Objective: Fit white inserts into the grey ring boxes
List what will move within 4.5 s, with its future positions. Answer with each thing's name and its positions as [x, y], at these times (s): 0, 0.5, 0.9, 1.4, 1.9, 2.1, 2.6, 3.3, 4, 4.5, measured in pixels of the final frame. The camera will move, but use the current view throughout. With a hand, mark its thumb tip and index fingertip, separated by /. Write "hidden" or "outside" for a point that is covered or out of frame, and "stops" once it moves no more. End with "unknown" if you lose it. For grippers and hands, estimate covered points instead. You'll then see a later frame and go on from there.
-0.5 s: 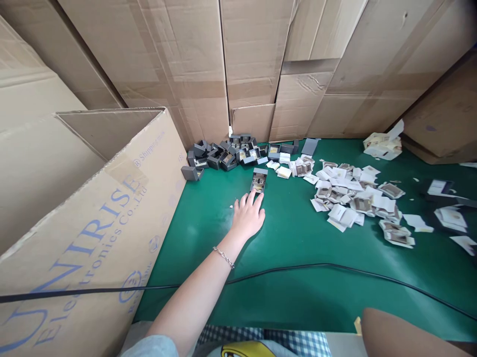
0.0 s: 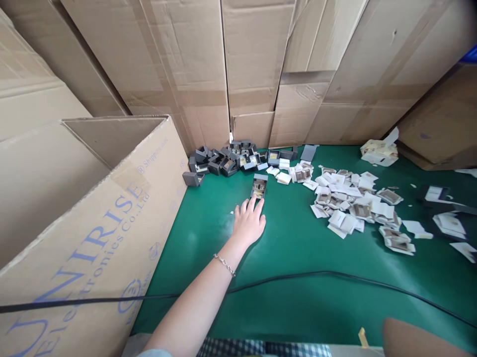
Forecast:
grey hinged ring box: [259, 186] [258, 190] [256, 199] [256, 198] [256, 197] [257, 194] [257, 192] [257, 192] [253, 199] [270, 208]
white lid insert: hidden hidden hidden [290, 201] [280, 207] [278, 206] [265, 207] [271, 207] [276, 205] [272, 206]
left hand: [262, 216]/[262, 201] [260, 214]/[261, 198] [257, 212]/[255, 205] [251, 211]/[253, 211] [254, 208]/[255, 203] [251, 207]/[254, 204] [263, 206]/[266, 211] [264, 208]/[264, 210] [255, 203]/[254, 195] [266, 215]/[269, 201]

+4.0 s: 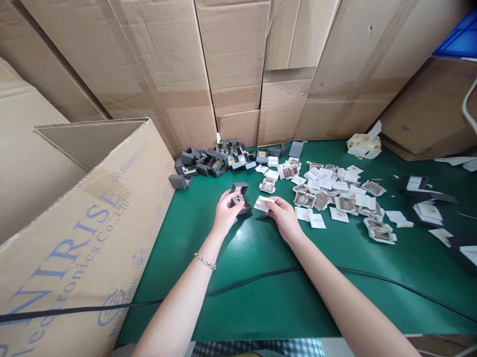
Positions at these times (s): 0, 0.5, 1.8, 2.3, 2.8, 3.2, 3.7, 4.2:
grey hinged ring box: [239, 198] [257, 207] [257, 209] [256, 212] [256, 212] [258, 214] [259, 215] [255, 215]
white lid insert: [263, 203] [259, 205] [255, 209] [255, 210] [255, 212] [257, 213] [258, 215] [255, 216]
left hand: [243, 202]/[242, 194] [254, 214]/[257, 200] [256, 216]/[249, 193] [253, 210]/[250, 198] [252, 212]/[249, 198] [254, 212]/[254, 202] [255, 210]/[256, 203] [252, 208]/[254, 204]
right hand: [267, 201]/[266, 203] [264, 204]/[262, 204] [261, 208]/[257, 209] [262, 211]/[256, 210] [262, 210]/[260, 210] [261, 209]/[264, 203] [260, 209]/[257, 206] [258, 210]/[254, 208]

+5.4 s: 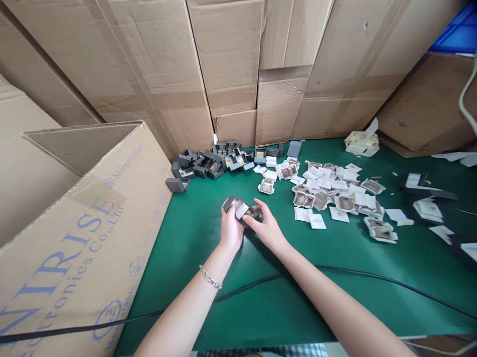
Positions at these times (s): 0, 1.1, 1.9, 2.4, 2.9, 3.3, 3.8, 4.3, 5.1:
grey hinged ring box: [242, 211] [244, 209] [243, 212] [247, 215] [247, 215] [246, 216] [240, 211] [227, 204] [220, 204]
flat white insert card: [317, 222] [317, 222] [317, 222] [317, 222] [317, 222] [317, 222] [318, 223] [319, 224] [309, 216]
left hand: [236, 204]/[234, 200] [248, 208]/[245, 200] [242, 205]/[245, 202] [246, 207]/[247, 204] [243, 207]/[246, 206] [244, 206]/[245, 205] [237, 205]/[238, 199] [224, 197]/[222, 195] [218, 201]/[220, 197]
right hand: [246, 216]/[252, 200] [260, 201]/[261, 186] [246, 207]/[243, 204] [250, 208]/[249, 208] [249, 209]/[247, 209] [250, 210]/[247, 208] [305, 215]/[313, 213] [309, 222]/[315, 215] [308, 217]/[317, 217]

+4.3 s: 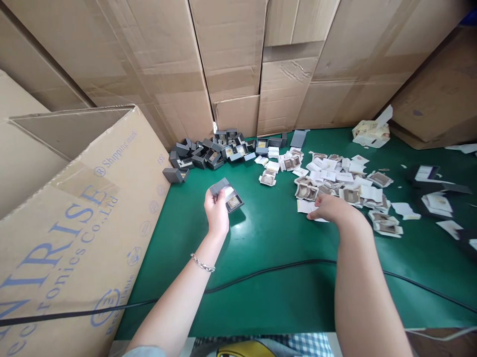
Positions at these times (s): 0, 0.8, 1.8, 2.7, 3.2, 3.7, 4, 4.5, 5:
grey hinged ring box: [226, 195] [218, 197] [232, 195] [237, 199] [242, 201] [249, 211] [250, 211] [248, 206] [246, 213]
flat white insert card: [320, 217] [311, 209] [247, 195] [242, 200] [247, 203] [252, 210] [253, 211] [251, 207] [249, 207]
white ring cushion insert: hidden hidden [305, 192] [305, 192] [305, 192] [302, 190] [303, 192] [298, 188] [255, 189]
left hand: [223, 188]/[221, 186] [217, 192]/[219, 188] [235, 192]/[233, 188] [238, 193]/[237, 189] [242, 196]/[243, 190] [246, 200]/[249, 201] [246, 199]/[247, 199] [247, 199]/[236, 188] [233, 192]/[233, 183]
right hand: [310, 215]/[316, 208] [310, 210]/[320, 210] [251, 196]/[249, 184] [247, 198]/[245, 193] [248, 199]/[248, 194] [296, 191]/[299, 179] [302, 195]/[302, 183] [296, 188]/[295, 185] [257, 183]/[268, 183]

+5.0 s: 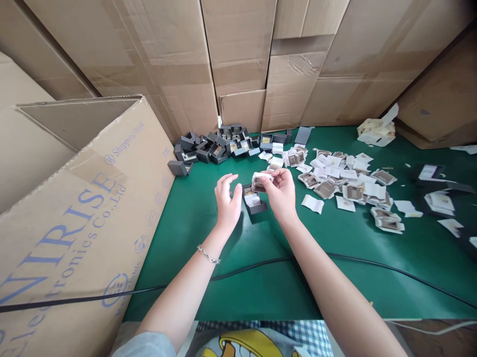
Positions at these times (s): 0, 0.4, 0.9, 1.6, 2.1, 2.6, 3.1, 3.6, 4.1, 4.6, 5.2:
white ring cushion insert: [262, 181] [260, 184] [250, 196] [249, 198] [247, 197] [243, 192] [241, 194] [244, 187] [256, 191] [263, 199] [267, 182]
left hand: [238, 185]/[238, 177] [239, 183]/[240, 175] [246, 185]/[251, 181] [242, 187]/[255, 194] [240, 188]/[257, 197] [237, 188]/[248, 192] [236, 184]/[249, 192] [241, 183]/[248, 182] [257, 197]/[253, 181] [262, 205]/[258, 189] [253, 199]/[242, 180]
right hand: [263, 176]/[274, 177] [258, 189]/[270, 178] [249, 200]/[248, 193] [238, 206]/[243, 185] [237, 204]/[243, 189] [241, 206]/[243, 178] [242, 205]/[241, 183] [246, 199]/[245, 176] [263, 184]/[253, 185] [265, 195]/[255, 189] [269, 176]/[267, 179]

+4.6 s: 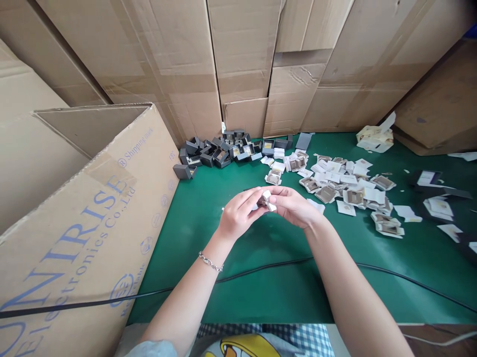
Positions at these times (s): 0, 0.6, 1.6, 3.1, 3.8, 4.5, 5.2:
grey hinged ring box: [258, 203] [256, 202] [248, 196] [251, 205] [252, 203] [253, 203] [252, 185]
white ring cushion insert: [267, 201] [270, 185] [277, 205] [260, 195] [254, 195] [250, 201] [247, 189]
left hand: [265, 208]/[262, 192] [256, 202]/[245, 183] [245, 194]/[237, 189] [246, 186]/[252, 197] [242, 184]/[252, 195] [241, 185]/[250, 195] [237, 189]/[242, 183]
right hand: [268, 197]/[259, 192] [271, 180]/[270, 182] [287, 202]/[263, 191] [258, 205]/[255, 187] [253, 204]/[250, 187] [254, 209]/[244, 194] [251, 197]/[248, 196]

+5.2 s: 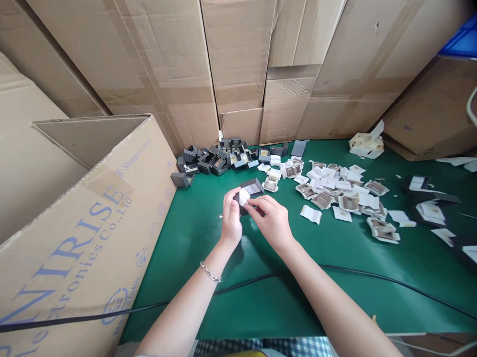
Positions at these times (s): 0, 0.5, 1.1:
right hand: [248, 205]/[245, 204] [247, 206]/[247, 210] [242, 210]/[235, 204]

